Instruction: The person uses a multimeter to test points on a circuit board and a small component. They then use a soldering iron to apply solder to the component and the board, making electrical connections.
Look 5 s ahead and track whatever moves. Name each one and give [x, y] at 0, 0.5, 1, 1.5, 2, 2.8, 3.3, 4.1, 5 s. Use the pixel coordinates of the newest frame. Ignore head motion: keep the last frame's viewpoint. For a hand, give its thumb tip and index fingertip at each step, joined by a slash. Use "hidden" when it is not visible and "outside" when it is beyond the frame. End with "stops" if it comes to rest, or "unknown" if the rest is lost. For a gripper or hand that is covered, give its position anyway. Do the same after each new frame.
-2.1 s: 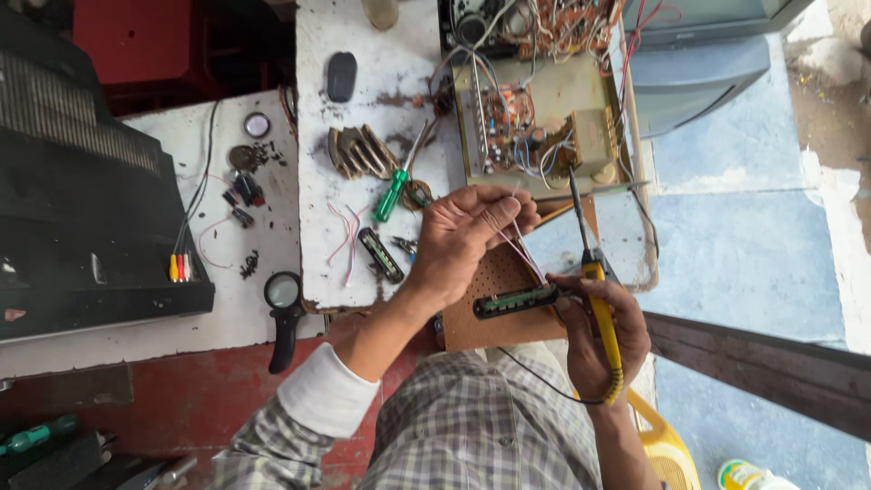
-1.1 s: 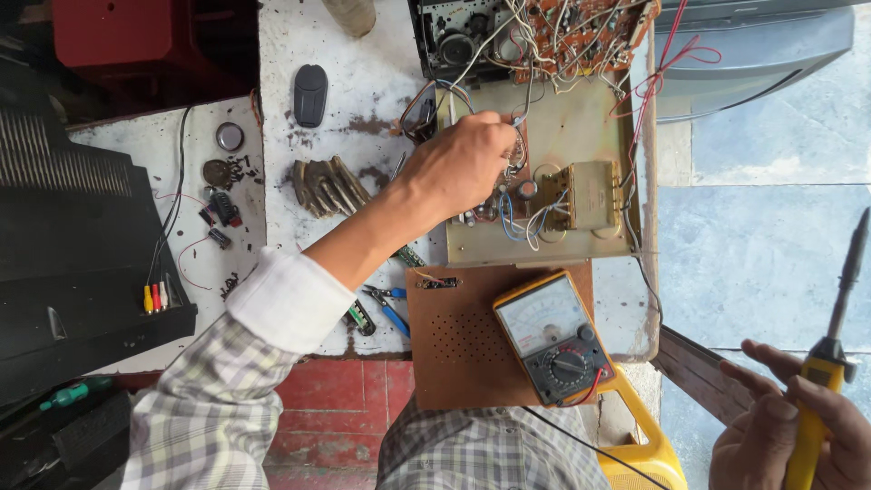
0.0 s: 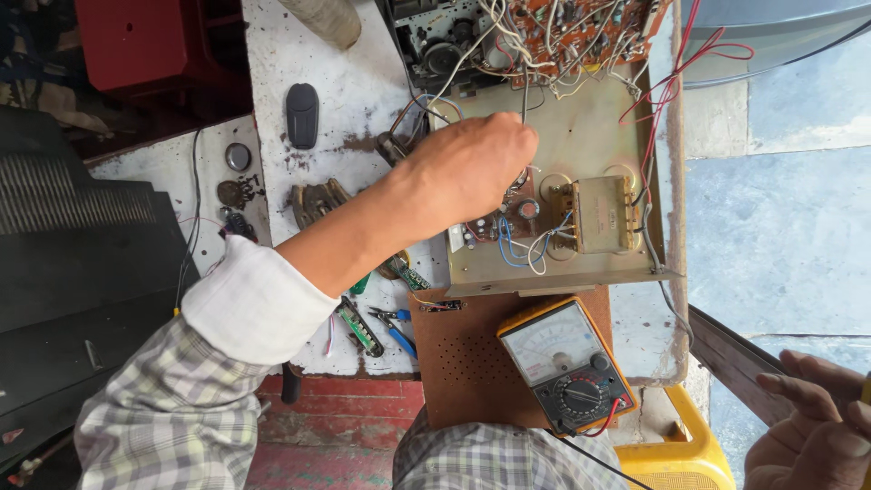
yellow soldering iron: [866, 391] outside outside outside [851, 390] [790, 330] [689, 204] [745, 150] [520, 476]
small black circuit module with pink and white wires: hidden hidden [640, 100] [573, 104] [573, 113] [569, 117] [599, 122] hidden hidden
left hand: [500, 161]/[508, 158] [613, 123]/[609, 110] [681, 85]/[670, 72] [542, 163]/[552, 157] [514, 186]/[517, 174] [541, 192]/[538, 175] [603, 176]/[601, 162] [656, 152]/[652, 149] [368, 467]/[359, 471]
right hand: [844, 445]/[824, 410] [862, 470]/[844, 430] [853, 478]/[839, 436] [853, 482]/[832, 436] [853, 473]/[824, 424] [798, 371]/[752, 331] [605, 218]/[632, 215] [667, 172]/[680, 174] [450, 462]/[490, 489]

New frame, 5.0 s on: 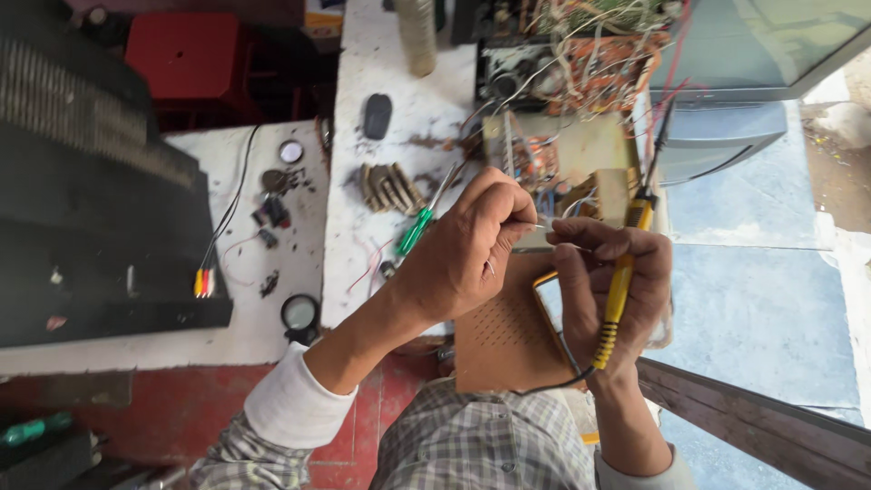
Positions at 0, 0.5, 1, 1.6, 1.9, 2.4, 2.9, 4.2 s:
yellow soldering iron: [636, 225] [506, 279] [520, 307] [479, 286] [456, 275] [443, 260] [457, 264] [831, 378]
small black circuit module with pink and white wires: hidden [362, 321] [359, 288] [363, 277] [362, 275] [362, 275] [361, 277] [622, 109]
left hand: [517, 229]/[525, 210] [363, 296]/[354, 293] [411, 241]/[404, 239] [428, 218]/[421, 219] [427, 217]/[418, 218] [423, 217]/[417, 220] [423, 221]/[416, 223] [661, 82]/[653, 81]
right hand: [567, 250]/[608, 249] [462, 305]/[491, 312] [529, 323]/[540, 305] [482, 285]/[485, 282] [455, 273]/[463, 281] [439, 253]/[448, 265] [462, 259]/[464, 268] [851, 407]/[805, 401]

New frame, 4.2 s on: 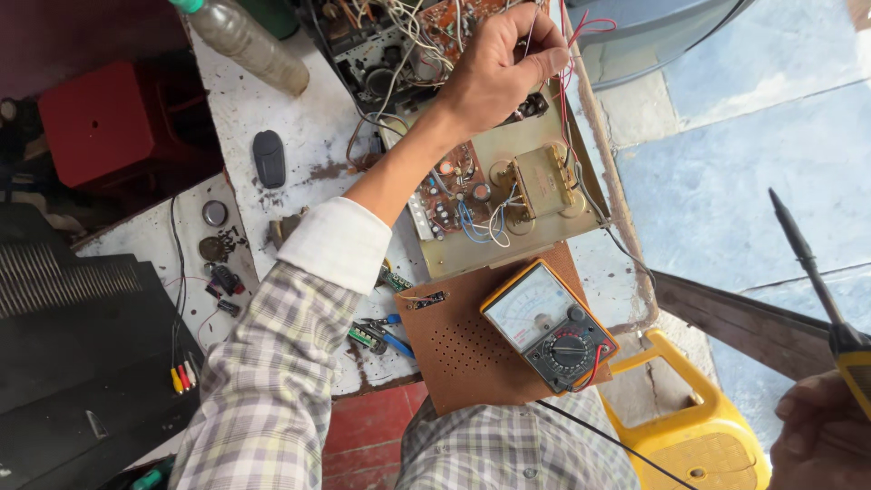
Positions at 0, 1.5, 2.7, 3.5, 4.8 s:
yellow soldering iron: [855, 365] [762, 340] [624, 226] [515, 205] [488, 206]
small black circuit module with pink and white wires: [527, 108] [499, 104] [507, 120] [503, 125] [501, 128]
left hand: [564, 59]/[554, 60] [467, 153]/[470, 160] [458, 168]/[462, 170] [457, 179]/[463, 171] [462, 183]/[466, 167]
right hand: outside/[824, 393] [800, 362]/[770, 342] [655, 220]/[650, 235] [522, 184]/[526, 211] [489, 184]/[495, 213]

